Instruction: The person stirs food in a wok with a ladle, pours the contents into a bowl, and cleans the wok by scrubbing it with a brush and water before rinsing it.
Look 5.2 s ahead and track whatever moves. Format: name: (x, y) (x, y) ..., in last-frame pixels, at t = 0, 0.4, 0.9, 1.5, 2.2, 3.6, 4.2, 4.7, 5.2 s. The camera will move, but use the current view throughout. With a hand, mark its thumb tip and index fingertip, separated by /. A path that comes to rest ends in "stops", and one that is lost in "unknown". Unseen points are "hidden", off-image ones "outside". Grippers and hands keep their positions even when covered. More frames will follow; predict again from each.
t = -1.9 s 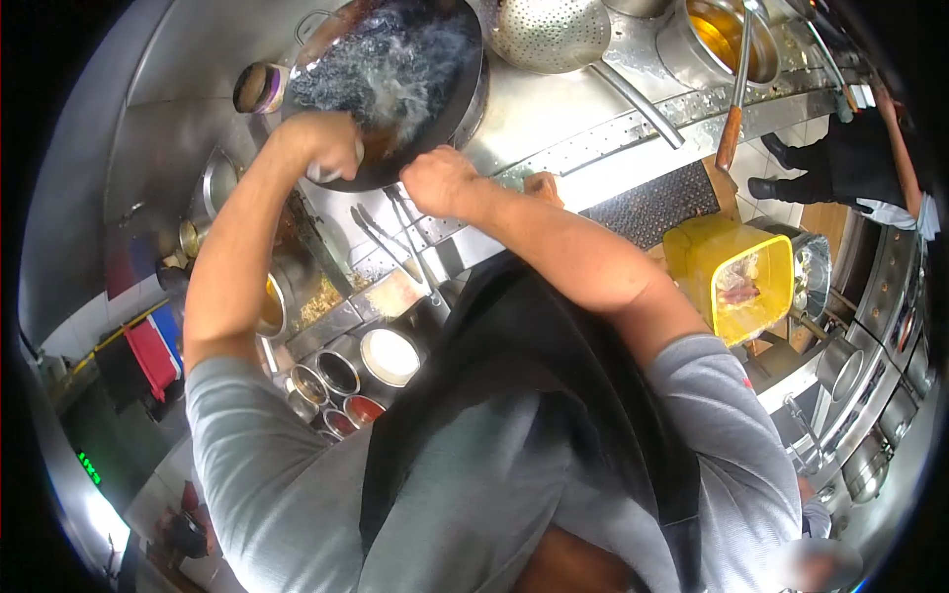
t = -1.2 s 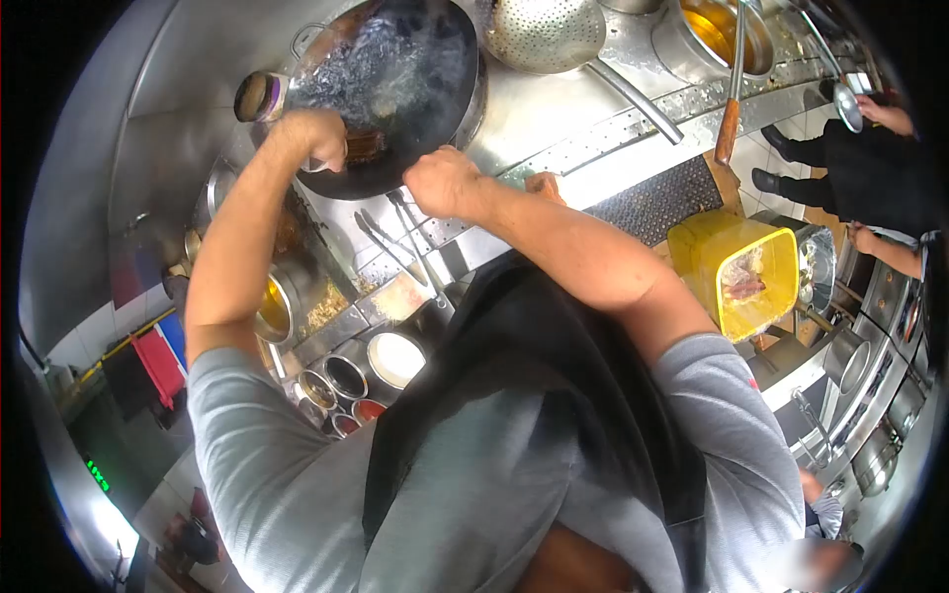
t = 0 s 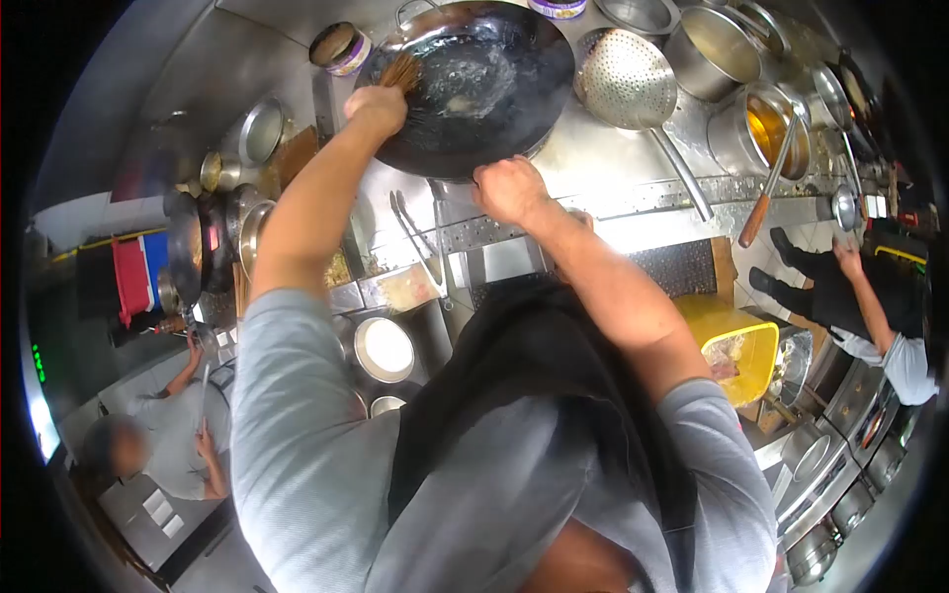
large black wok: (466, 89) (464, 89) (463, 83) (472, 119) (475, 104) (459, 85) stops
bamboo wok brush: (394, 80) (392, 89) (439, 159) (341, 211) (382, 236) (389, 242) stops
steel ladle with wooden handle: (778, 166) (778, 166) (778, 166) (778, 166) (778, 166) (680, 39) (682, 33) (622, 122) (649, 69)
left hand: (393, 115)/(393, 110) (391, 112)/(391, 98) (394, 202)/(410, 151) (367, 258)/(335, 246) (383, 262)/(367, 246) (449, 298)/(441, 280) (485, 275)/(484, 264) (503, 194)/(491, 171) (467, 284)/(464, 267)
right hand: (486, 184)/(488, 186) (481, 184)/(489, 184) (483, 183)/(492, 184) (484, 237)/(503, 231) (472, 219)/(488, 221) (678, 72)/(685, 68) (697, 41)/(685, 42) (738, 189)/(693, 180) (695, 156)/(684, 140)

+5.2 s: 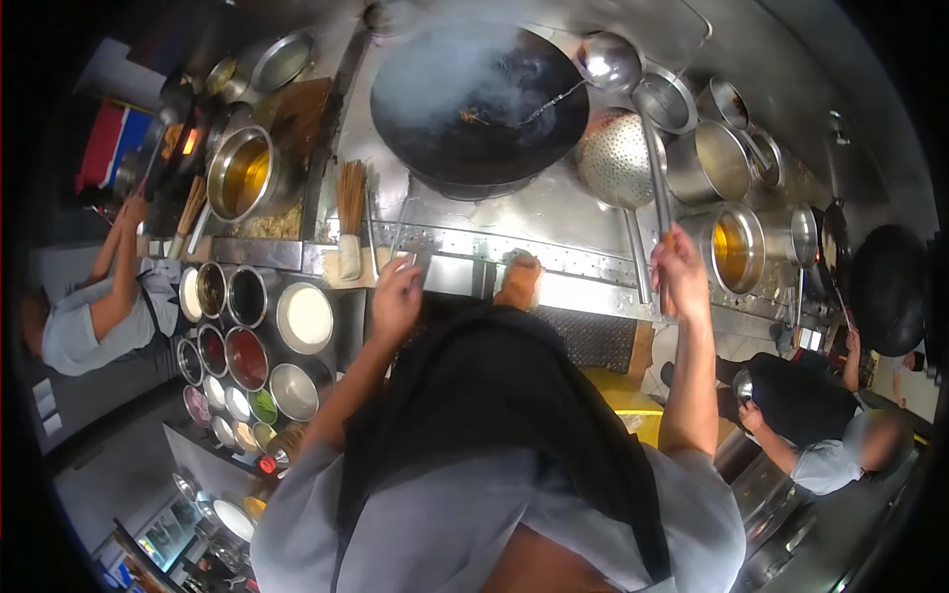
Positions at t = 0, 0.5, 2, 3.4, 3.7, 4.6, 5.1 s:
bamboo wok brush: (350, 218) (350, 218) (349, 212) (497, 115) (464, 143) (461, 129) (460, 126)
steel ladle with wooden handle: (654, 160) (675, 130) (595, 214) (728, 278) stops
left hand: (412, 283)/(415, 267) (375, 359)/(376, 351) (357, 255)/(339, 233) (483, 132)/(485, 118) (446, 143)/(458, 125) (457, 123)/(457, 111) (464, 123)/(465, 110)
right hand: (659, 243)/(655, 227) (665, 146)/(668, 147) (598, 307)/(620, 271) (439, 200)/(451, 192) (457, 198)/(456, 201) stops

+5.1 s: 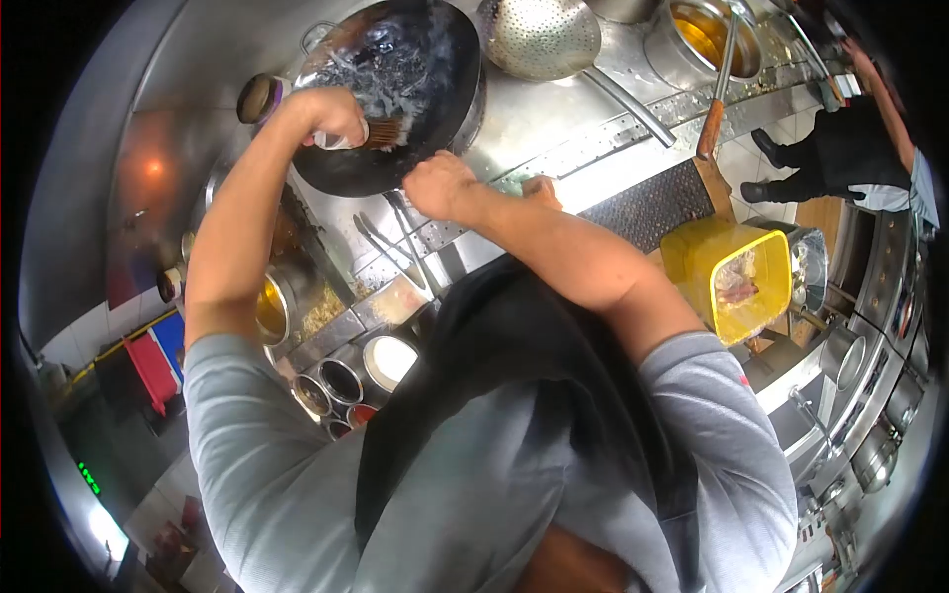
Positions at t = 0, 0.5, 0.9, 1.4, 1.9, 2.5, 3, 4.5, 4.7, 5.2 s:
large black wok: (385, 95) (385, 95) (385, 96) (385, 94) (385, 97) (384, 95) (382, 96) (378, 134) (382, 116) (382, 121)
bamboo wok brush: (368, 133) (363, 125) (369, 130) (367, 129) (357, 133) (391, 116) (396, 87) (354, 267) (324, 274) (122, 229)
left hand: (356, 136)/(353, 122) (352, 132)/(347, 115) (358, 128)/(348, 117) (362, 141)/(354, 127) (339, 144)/(340, 128) (388, 152)/(384, 133) (395, 130)/(389, 107) (385, 288)/(354, 287) (364, 293)/(333, 294) (168, 252)/(133, 260)
right hand: (420, 190)/(425, 191) (421, 189)/(426, 191) (422, 188)/(426, 190) (422, 185)/(427, 186) (426, 185)/(429, 186) (421, 184)/(429, 184) (421, 185)/(427, 187) (411, 243)/(423, 234) (414, 231)/(430, 226) (421, 232)/(437, 229)

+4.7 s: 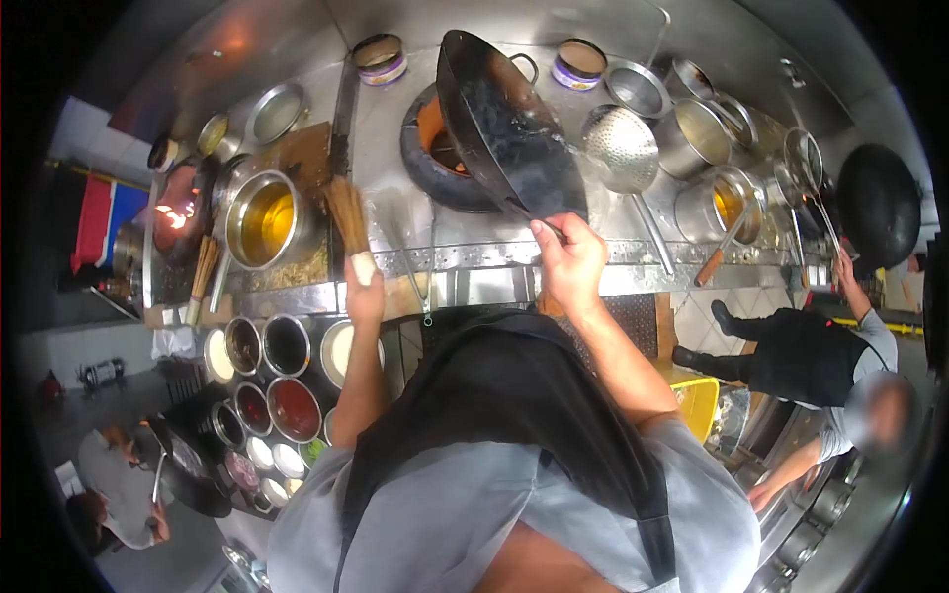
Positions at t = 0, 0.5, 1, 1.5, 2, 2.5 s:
large black wok: (512, 136) (519, 136) (493, 117) (489, 118) (484, 119) (480, 121)
bamboo wok brush: (351, 230) (306, 8) (449, 66) (397, 49) (410, 79) (368, 225)
left hand: (378, 269)/(346, 254) (320, 68)/(272, 42) (461, 100)/(442, 77) (404, 81)/(390, 58) (397, 111)/(392, 92) (389, 252)/(362, 238)
right hand: (536, 220)/(544, 225) (523, 229)/(534, 234) (486, 200)/(491, 202) (476, 206)/(484, 206) stops

